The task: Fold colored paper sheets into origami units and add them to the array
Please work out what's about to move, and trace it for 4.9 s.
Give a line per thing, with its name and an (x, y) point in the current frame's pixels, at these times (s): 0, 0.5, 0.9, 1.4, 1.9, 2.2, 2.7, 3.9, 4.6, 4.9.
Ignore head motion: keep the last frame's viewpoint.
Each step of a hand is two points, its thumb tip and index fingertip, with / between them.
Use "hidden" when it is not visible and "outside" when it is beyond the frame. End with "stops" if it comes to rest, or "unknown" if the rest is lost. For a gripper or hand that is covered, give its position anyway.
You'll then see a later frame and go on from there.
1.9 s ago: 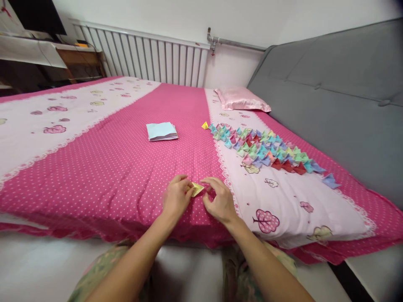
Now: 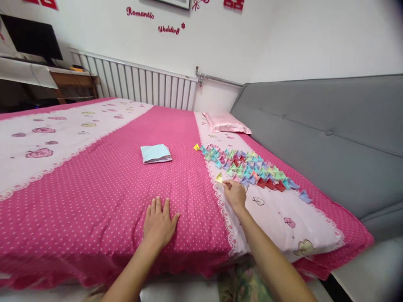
right hand: (225, 184)/(223, 183) (226, 174)/(224, 174) (227, 173)/(225, 172) (230, 174)/(228, 170) (225, 172)/(224, 171) (223, 171)/(225, 168) (204, 164)/(203, 164) (165, 159)/(163, 154) stops

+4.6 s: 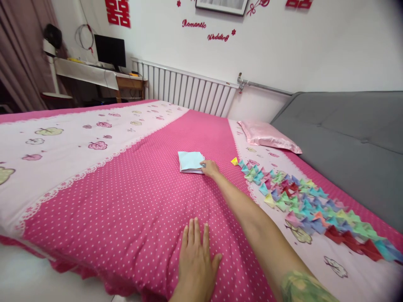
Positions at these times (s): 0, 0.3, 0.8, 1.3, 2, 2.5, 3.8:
light blue paper sheet: (191, 160) (191, 160) (191, 160) (192, 160) (192, 159) (197, 158) (266, 239)
right hand: (201, 167)/(201, 164) (201, 167)/(202, 164) (200, 167)/(201, 165) (201, 164)/(203, 163) (202, 163)/(204, 162) (211, 158)/(208, 157) (276, 249)/(267, 221)

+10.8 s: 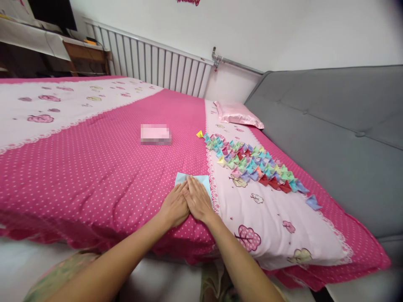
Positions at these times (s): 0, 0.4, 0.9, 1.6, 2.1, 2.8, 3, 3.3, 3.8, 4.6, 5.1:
light blue paper sheet: (196, 185) (196, 185) (189, 195) (164, 181) (158, 189) hidden (164, 197) (157, 206) (163, 219) (168, 221) (165, 216)
left hand: (191, 202)/(195, 188) (188, 193)/(181, 178) (170, 191)/(167, 183) (169, 197)/(173, 171) (170, 194)/(177, 173) (185, 192)/(190, 185) (183, 192)/(189, 191) (186, 195)/(191, 194) (189, 211)/(188, 211) (192, 214)/(194, 211) (188, 205)/(188, 202)
right hand: (184, 190)/(188, 177) (192, 187)/(200, 177) (208, 188)/(216, 180) (197, 184)/(202, 172) (193, 189)/(196, 176) (188, 190)/(199, 178) (188, 189)/(202, 176) (187, 190)/(188, 188) (192, 186)/(192, 187) (197, 183)/(197, 183) (192, 189)/(193, 188)

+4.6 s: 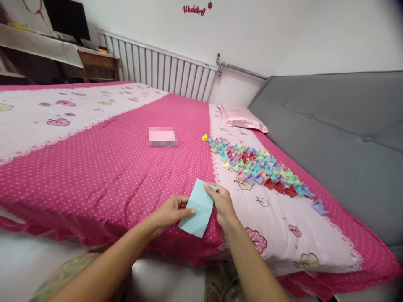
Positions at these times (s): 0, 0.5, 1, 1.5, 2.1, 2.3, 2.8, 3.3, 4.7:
light blue paper sheet: (198, 208) (199, 203) (192, 210) (194, 203) (196, 207) (196, 207) (199, 203) (196, 191) (198, 199)
left hand: (201, 213)/(203, 211) (197, 205)/(197, 202) (193, 201)/(193, 208) (193, 198)/(190, 183) (193, 201)/(194, 203) (193, 202)/(195, 202) (194, 198)/(197, 200) (189, 190)/(192, 189) (194, 203)/(195, 183)
right hand: (205, 184)/(205, 185) (200, 190)/(201, 189) (202, 188)/(197, 190) (196, 197)/(196, 189) (195, 194)/(196, 195) (195, 196)/(194, 196) (203, 186)/(197, 189) (205, 185)/(201, 191) (207, 183)/(208, 196)

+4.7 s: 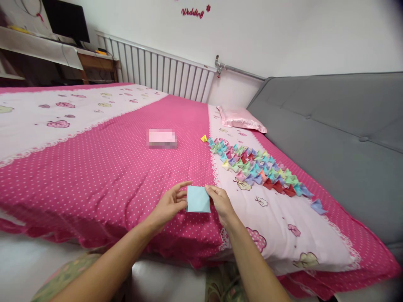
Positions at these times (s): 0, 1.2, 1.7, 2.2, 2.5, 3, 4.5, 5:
light blue paper sheet: (198, 200) (186, 185) (180, 186) (178, 185) (181, 187) (182, 186) (183, 183) (183, 183)
left hand: (194, 204)/(195, 184) (177, 184)/(182, 186) (181, 187)/(182, 181) (177, 183)/(180, 181) (180, 185)/(183, 182) (189, 194)/(190, 185) (194, 195)/(196, 189) (193, 196)/(195, 194)
right hand: (207, 184)/(207, 197) (201, 190)/(204, 183) (199, 194)/(200, 179) (201, 193)/(195, 184) (201, 197)/(193, 188) (202, 196)/(193, 189) (197, 191)/(200, 195) (199, 190)/(204, 185)

